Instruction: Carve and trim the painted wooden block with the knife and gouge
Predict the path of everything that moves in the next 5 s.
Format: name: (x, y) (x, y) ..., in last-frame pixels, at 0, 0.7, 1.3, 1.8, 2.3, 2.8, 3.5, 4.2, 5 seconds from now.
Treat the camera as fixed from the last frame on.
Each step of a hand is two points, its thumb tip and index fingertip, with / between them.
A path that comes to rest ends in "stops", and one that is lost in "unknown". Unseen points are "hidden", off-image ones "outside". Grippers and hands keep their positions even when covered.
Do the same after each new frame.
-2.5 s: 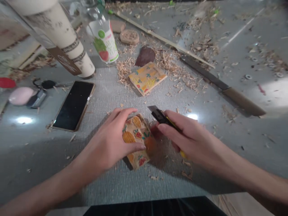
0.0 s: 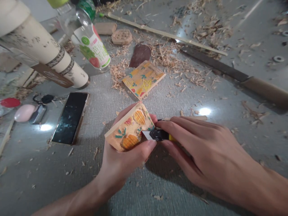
painted wooden block with carved pineapples: (132, 133) (132, 134) (132, 135) (132, 133) (133, 134) (133, 134) (134, 135) (135, 130) (135, 128)
left hand: (157, 140)/(135, 102) (159, 138)/(140, 119) (155, 134)/(135, 114) (158, 134)/(128, 106) (157, 139)/(126, 107) (161, 144)/(129, 104) (159, 142)/(135, 107) (158, 136)/(142, 115) (144, 130)/(135, 108)
right hand: (163, 137)/(157, 129) (165, 136)/(154, 125) (163, 135)/(154, 126) (160, 137)/(152, 126) (160, 139)/(153, 127) (160, 140)/(153, 129) (162, 140)/(156, 133) (165, 135)/(159, 135) (163, 133)/(159, 135)

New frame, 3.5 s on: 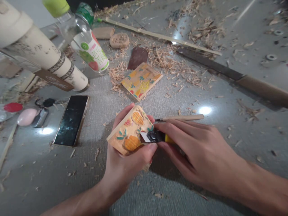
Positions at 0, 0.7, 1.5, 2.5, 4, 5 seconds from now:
painted wooden block with carved pineapples: (133, 134) (135, 130) (135, 128) (137, 130) (139, 132) (141, 134)
yellow and black utility knife: (168, 138) (171, 134) (170, 132) (172, 133) (172, 134) (173, 136)
left hand: (158, 141)/(134, 108) (156, 135)/(141, 115) (143, 129)/(134, 108) (159, 135)/(140, 112) (155, 135)/(139, 114) (153, 136)/(142, 116)
right hand: (160, 139)/(155, 133) (163, 134)/(157, 134) (161, 132)/(158, 134) (164, 133)/(160, 137) (167, 131)/(161, 129) (168, 132)/(163, 132)

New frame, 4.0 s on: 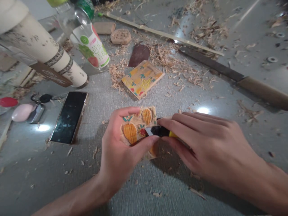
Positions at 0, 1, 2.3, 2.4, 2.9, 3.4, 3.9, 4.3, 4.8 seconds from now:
yellow and black utility knife: (172, 134) (173, 135) (175, 137) (176, 136) (177, 136) (178, 137) (177, 140) (176, 140) (175, 139)
left hand: (155, 134)/(139, 113) (153, 135)/(142, 115) (157, 140)/(144, 115) (157, 139)/(144, 114) (160, 142)/(145, 115) (160, 140)/(144, 114) (163, 137)/(145, 116) (160, 137)/(142, 117) (156, 136)/(141, 116)
right hand: (168, 131)/(161, 128) (169, 132)/(163, 131) (168, 137)/(162, 133) (170, 136)/(163, 133) (170, 137)/(165, 135) (170, 136)/(166, 140) (171, 139)/(175, 149) (172, 138)/(168, 140) (170, 135)/(167, 133)

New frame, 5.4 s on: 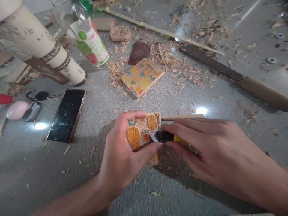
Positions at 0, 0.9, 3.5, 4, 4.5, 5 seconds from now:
painted wooden block with carved pineapples: (143, 135) (143, 135) (134, 125) stops
yellow and black utility knife: (177, 138) (178, 134) (175, 122) (176, 124) (177, 131) (179, 137)
left hand: (157, 139)/(145, 117) (155, 139)/(146, 117) (130, 137)/(136, 116) (131, 136)/(135, 115) stops
right hand: (172, 137)/(163, 133) (172, 135)/(168, 135) (185, 131)/(151, 119) (196, 135)/(150, 123) (182, 136)/(152, 124) (169, 133)/(148, 133)

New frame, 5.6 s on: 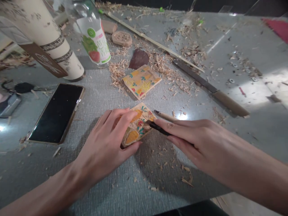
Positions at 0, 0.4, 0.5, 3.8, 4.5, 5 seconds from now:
yellow and black utility knife: (176, 135) (181, 133) (183, 132) (172, 135) (179, 117) (184, 105)
left hand: (133, 135)/(138, 114) (134, 135)/(139, 115) (133, 135)/(144, 118) (134, 133)/(137, 122) (131, 134)/(137, 122) (132, 134)/(141, 127)
right hand: (169, 134)/(147, 126) (172, 136)/(155, 122) (176, 133)/(159, 116) (181, 145)/(153, 124) unknown

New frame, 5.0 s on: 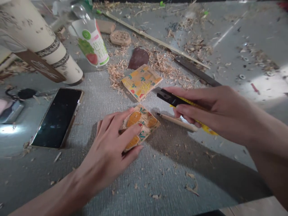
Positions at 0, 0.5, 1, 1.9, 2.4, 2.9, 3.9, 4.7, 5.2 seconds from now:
painted wooden block with carved pineapples: (139, 127) (139, 127) (139, 128) (139, 128) (139, 133) (138, 140) stops
yellow and black utility knife: (187, 107) (182, 109) (182, 110) (182, 111) hidden hidden (177, 137) (175, 138) (174, 139)
left hand: (132, 138)/(141, 131) (133, 138)/(140, 128) (134, 139)/(139, 127) (134, 139)/(139, 131) (127, 146)/(141, 136) (138, 150)/(143, 128) (137, 151)/(145, 127) (137, 150)/(148, 129) (136, 150)/(147, 130)
right hand: (173, 106)/(162, 89) (174, 111)/(158, 99) (172, 113)/(158, 100) (173, 113)/(158, 101) unknown

